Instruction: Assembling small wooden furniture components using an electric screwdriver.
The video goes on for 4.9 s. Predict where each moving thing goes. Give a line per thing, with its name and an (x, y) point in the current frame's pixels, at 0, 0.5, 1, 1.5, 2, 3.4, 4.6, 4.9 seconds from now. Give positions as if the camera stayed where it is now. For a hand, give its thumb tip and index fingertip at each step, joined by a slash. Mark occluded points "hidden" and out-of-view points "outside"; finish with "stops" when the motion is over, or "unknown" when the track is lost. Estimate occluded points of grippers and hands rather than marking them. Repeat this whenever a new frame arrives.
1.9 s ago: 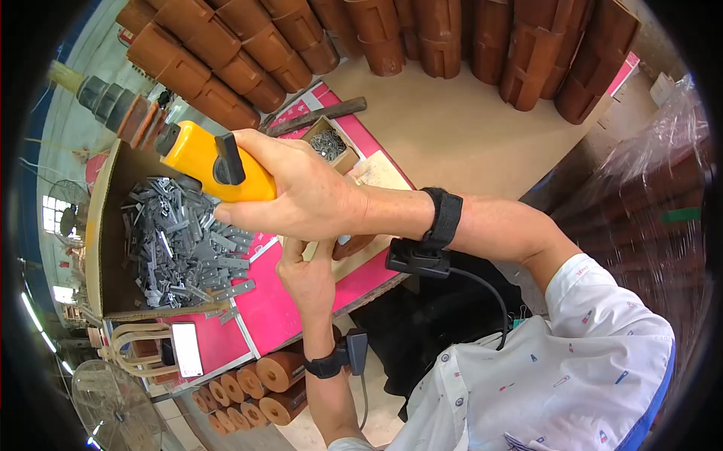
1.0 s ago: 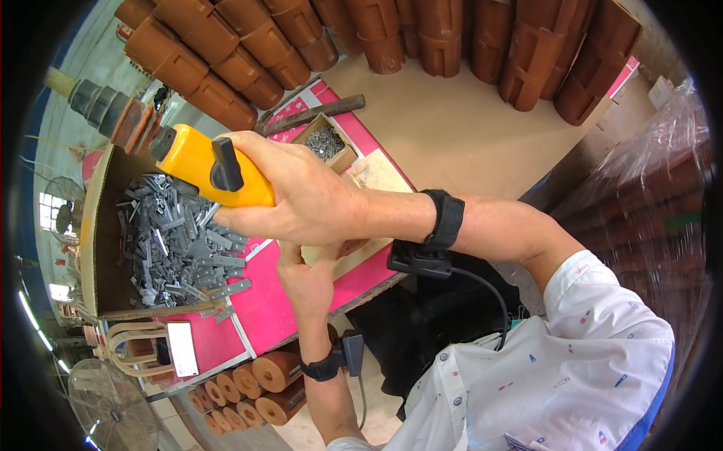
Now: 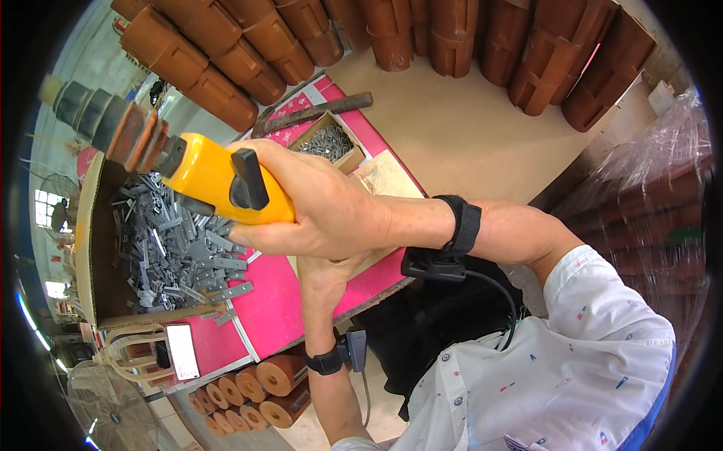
yellow power screwdriver: (244, 185) (255, 181) (244, 192) (227, 167) (375, 126) (366, 138) (317, 114) (325, 125)
brown slotted wooden cylinder: (343, 248) (342, 242) (348, 221) (348, 221) (369, 217) (349, 225) stops
left hand: (372, 244)/(346, 220) (366, 246)/(347, 222) (290, 179)/(274, 162) (300, 188)/(287, 170) (378, 229)/(372, 212) (286, 209)/(275, 184) (281, 189)/(279, 184) (271, 187)/(268, 180)
right hand: (242, 240)/(226, 156) (250, 238)/(233, 153) (244, 239)/(233, 161) (228, 218)/(222, 137) (371, 183)/(357, 103) (351, 196)/(340, 125) (293, 181)/(291, 127) (304, 180)/(302, 127)

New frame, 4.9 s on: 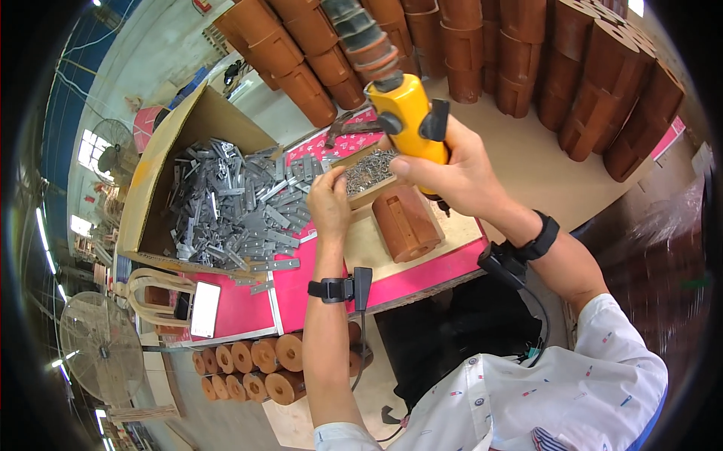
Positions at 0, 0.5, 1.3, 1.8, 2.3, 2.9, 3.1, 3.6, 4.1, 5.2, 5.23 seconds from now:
yellow power screwdriver: (416, 129) (425, 133) (436, 136) (430, 143) (429, 141) (415, 128) (408, 126) (410, 122) (402, 124) (345, 108) (346, 108)
brown slotted wooden cylinder: (406, 223) (406, 223) (406, 223) (411, 220) (415, 221) (421, 223) stops
left hand: (341, 180)/(339, 173) (296, 246)/(278, 228) (379, 240)/(381, 228) (417, 264)/(422, 250) (415, 252)/(385, 197) (368, 182)/(359, 169) (378, 178)/(372, 176) (378, 170)/(373, 169) (367, 168)/(361, 168) (394, 219)/(385, 196) (394, 219)/(385, 196)
right hand: (393, 164)/(396, 126) (404, 170)/(404, 135) (416, 176)/(417, 137) (411, 183)/(410, 139) (408, 181)/(410, 138) (398, 171)/(396, 127) (392, 169)/(390, 124) (389, 163)/(391, 123) (382, 164)/(387, 126) (323, 153)/(329, 114) (324, 154)/(330, 114)

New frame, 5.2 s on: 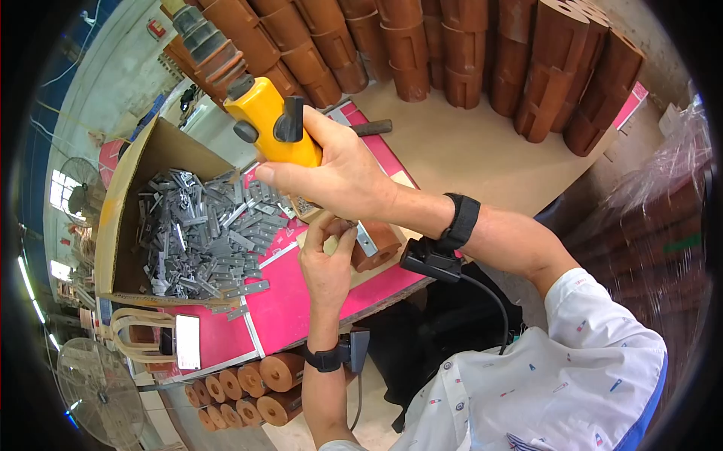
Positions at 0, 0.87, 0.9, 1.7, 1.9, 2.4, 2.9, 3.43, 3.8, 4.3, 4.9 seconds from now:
yellow power screwdriver: (280, 130) (278, 134) (278, 134) (275, 143) (275, 144) (277, 152) (279, 157) (292, 158) (300, 148) (292, 155) (293, 155)
left hand: (352, 230)/(339, 209) (352, 227)/(341, 215) (351, 227)/(341, 215) (346, 223)/(336, 213) (346, 223)/(336, 213) (366, 243)/(333, 213) (382, 259)/(339, 215) (390, 261)/(340, 213) (333, 219)/(316, 200) (313, 166)/(311, 159) (319, 170)/(316, 163)
right hand: (263, 180)/(267, 137) (259, 183)/(267, 138) (259, 183)/(267, 139) (261, 182)/(268, 139) (261, 182)/(268, 138) (265, 192)/(268, 139) (269, 203)/(268, 140) (279, 205)/(279, 144) (288, 195)/(289, 140) stops

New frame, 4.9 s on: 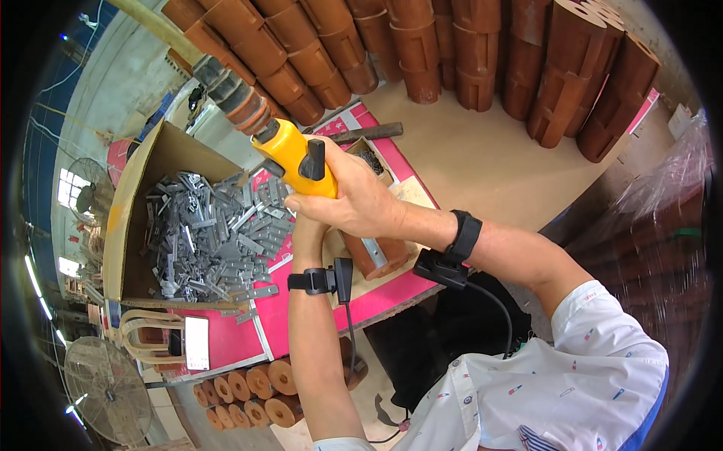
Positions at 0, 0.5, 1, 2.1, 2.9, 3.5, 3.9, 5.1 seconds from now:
yellow power screwdriver: (302, 165) (303, 164) (319, 156) (313, 175) (299, 171) (289, 172) (288, 181) (293, 197)
left hand: (329, 174)/(326, 166) (330, 180)/(327, 172) (310, 213)/(310, 212) (372, 249)/(362, 233) (368, 255)/(359, 243) (366, 249)/(356, 240) (365, 251)/(356, 242) (397, 268)/(378, 235)
right hand: (291, 208)/(292, 146) (291, 203)/(290, 157) (298, 190)/(303, 156) (291, 204)/(287, 168) (276, 220)/(281, 179) (275, 233)/(274, 166) (277, 232)/(281, 180) (284, 247)/(276, 171)

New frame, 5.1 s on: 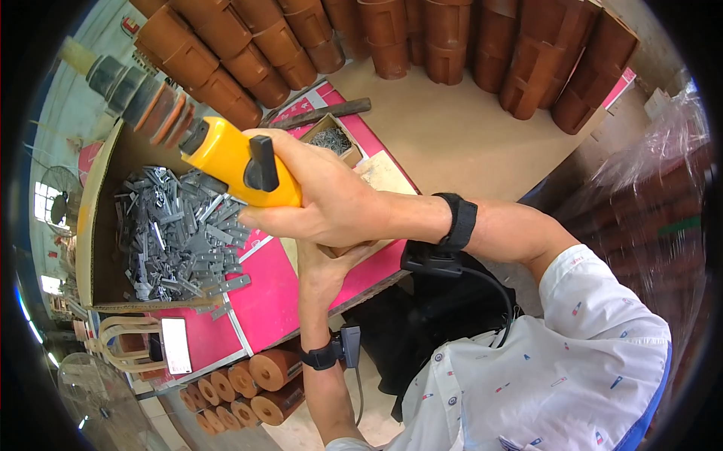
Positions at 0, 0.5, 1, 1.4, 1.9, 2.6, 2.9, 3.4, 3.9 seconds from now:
yellow power screwdriver: (253, 170) (261, 165) (297, 153) (310, 126) (378, 108) (344, 123) (350, 119) (345, 126) (343, 129)
brown slotted wooden cylinder: (346, 237) (344, 239) (342, 226) (334, 223) (358, 219) (358, 216) (348, 221) stops
flat metal bracket: (347, 232) (347, 232) (347, 232) (335, 223) hidden hidden hidden hidden hidden
left hand: (371, 246)/(348, 213) (374, 243)/(348, 212) (384, 242)/(325, 187) (374, 243)/(317, 192) (386, 229)/(366, 177) (366, 244)/(348, 178) (360, 257)/(304, 203) (365, 251)/(319, 187) (361, 251)/(308, 192)
right hand: (246, 227)/(234, 144) (255, 227)/(243, 138) (281, 210)/(277, 168) (292, 157)/(280, 131) (360, 132)/(348, 109) (331, 173)/(328, 114) (333, 166)/(333, 111) (332, 168)/(332, 118) (325, 176)/(322, 121)

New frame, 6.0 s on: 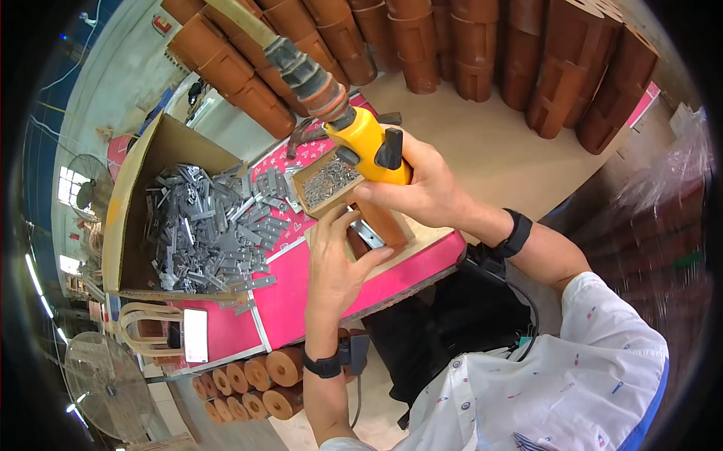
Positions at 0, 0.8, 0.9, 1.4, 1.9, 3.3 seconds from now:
yellow power screwdriver: (376, 151) (386, 150) (384, 149) (384, 143) (387, 140) (392, 141)
brown slotted wooden cylinder: (376, 228) (363, 230) (361, 232) (362, 235) (361, 233) (357, 237)
left hand: (381, 248)/(355, 215) (393, 250)/(363, 208) (394, 249)/(362, 204) (392, 247)/(361, 200) (397, 248)/(366, 202) (338, 172)/(335, 170)
right hand: (358, 198)/(353, 141) (368, 179)/(363, 145) (367, 178)/(361, 147) (369, 174)/(360, 143) (373, 172)/(365, 144) (376, 170)/(369, 142)

